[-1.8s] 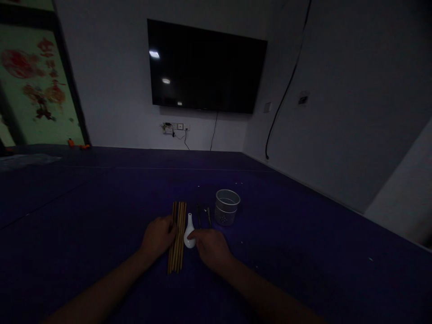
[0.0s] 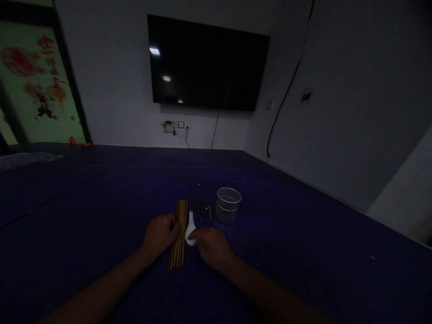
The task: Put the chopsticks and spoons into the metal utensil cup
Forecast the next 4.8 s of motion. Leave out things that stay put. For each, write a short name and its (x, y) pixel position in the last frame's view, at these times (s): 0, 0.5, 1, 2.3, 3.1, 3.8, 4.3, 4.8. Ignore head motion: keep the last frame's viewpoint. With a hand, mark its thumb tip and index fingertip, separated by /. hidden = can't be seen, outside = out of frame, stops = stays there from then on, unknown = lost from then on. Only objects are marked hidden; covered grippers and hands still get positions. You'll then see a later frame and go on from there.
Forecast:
pair of reddish-brown chopsticks: (173, 235) (173, 235) (170, 236) (164, 234) (200, 230) (275, 198) (251, 190) (247, 191)
left hand: (176, 224)/(174, 229) (177, 223)/(172, 230) (175, 223)/(167, 229) (169, 225)/(164, 230) (191, 240)/(188, 245) (178, 216)/(172, 230) (180, 219)/(174, 234) (180, 219)/(174, 234)
right hand: (200, 241)/(187, 238) (200, 240)/(187, 237) (201, 240)/(187, 237) (200, 239)/(187, 238) (194, 236)/(189, 234) (268, 196)/(257, 195) (248, 189)/(241, 193) (240, 191)/(235, 192)

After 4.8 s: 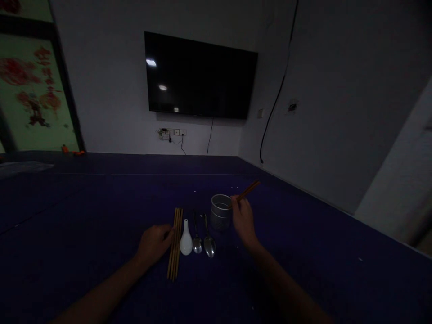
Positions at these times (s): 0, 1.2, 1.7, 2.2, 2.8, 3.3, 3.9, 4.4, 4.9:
left hand: (175, 227)/(170, 243) (177, 235)/(171, 245) (178, 236)/(170, 245) (174, 237)/(168, 247) stops
right hand: (234, 198)/(230, 198) (200, 249)/(190, 256) (200, 248)/(188, 255) (199, 250)/(188, 254) stops

